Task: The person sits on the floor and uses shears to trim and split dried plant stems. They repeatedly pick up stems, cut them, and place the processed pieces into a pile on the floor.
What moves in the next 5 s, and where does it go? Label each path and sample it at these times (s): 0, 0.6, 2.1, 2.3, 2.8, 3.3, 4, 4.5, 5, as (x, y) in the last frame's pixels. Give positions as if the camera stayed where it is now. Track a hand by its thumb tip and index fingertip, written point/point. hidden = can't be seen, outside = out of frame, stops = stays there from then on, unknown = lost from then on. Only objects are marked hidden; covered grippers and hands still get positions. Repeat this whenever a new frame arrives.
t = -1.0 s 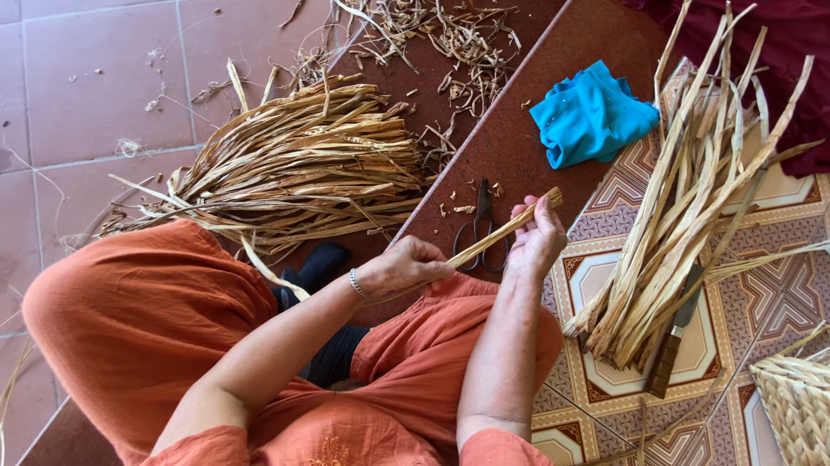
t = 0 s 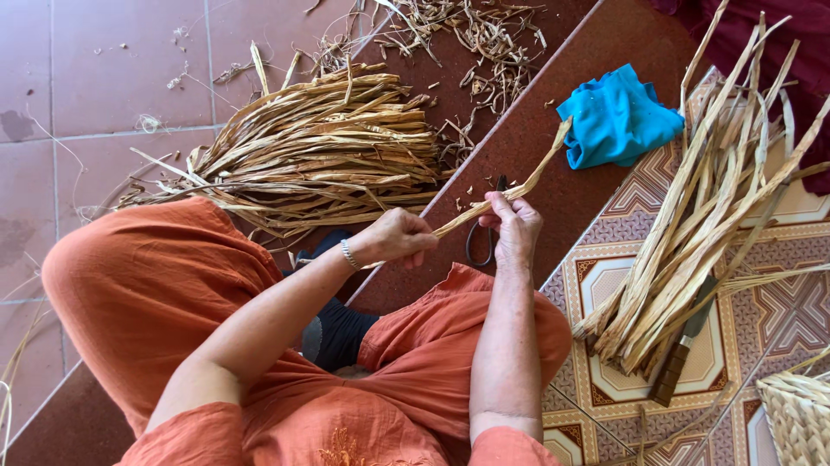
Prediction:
long dried plant stem: (472, 214) (454, 224) (424, 175) (433, 170) (426, 173) (408, 211) (315, 256) (578, 113) (479, 121)
black metal shears: (493, 227) (493, 227) (430, 218) (415, 216) (448, 202) (498, 211) (507, 235) stops
left hand: (434, 240)/(430, 249) (366, 276)/(370, 286) (362, 183)/(360, 180) (369, 193)/(365, 190) (363, 191)/(361, 189) (307, 175)/(320, 175) (78, 274)/(102, 258) (214, 167)/(208, 124) (385, 256)/(409, 240)
right hand: (493, 193)/(488, 196) (519, 182)/(516, 183) (452, 224)/(424, 198) (434, 227)/(413, 198) (450, 205)/(443, 199) (494, 228)/(516, 206) (468, 176)/(476, 168) (499, 196)/(495, 195) (444, 214)/(445, 210)

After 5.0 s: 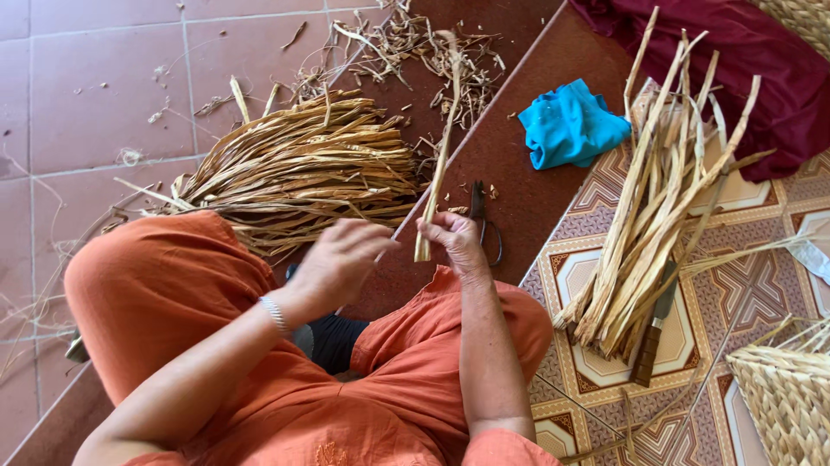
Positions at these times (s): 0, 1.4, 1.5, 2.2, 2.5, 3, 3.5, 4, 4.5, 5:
long dried plant stem: (449, 136) (368, 141) (363, 134) (354, 121) (354, 118) (357, 121) (366, 123) (368, 125) (387, 130) (413, 149)
black metal shears: (480, 223) (474, 216) (473, 216) (460, 207) (387, 207) (366, 229) (370, 232) (374, 234) (470, 212) (471, 230)
left hand: (370, 262)/(392, 244) (378, 220)/(382, 214) (377, 218)/(380, 211) (366, 196)/(370, 196) (358, 192)/(363, 190) (360, 196)/(364, 196) (362, 200)/(365, 206) (365, 203)/(369, 210) (361, 217)/(375, 218) (389, 281)/(398, 266)
right hand: (423, 223)/(424, 219) (470, 233)/(486, 217) (474, 236)/(488, 219) (456, 208)/(480, 195) (403, 233)/(396, 196) (363, 247)/(378, 200) (363, 244)/(381, 209) (367, 241)/(381, 208) (458, 224)/(483, 201) (432, 216)/(421, 214)

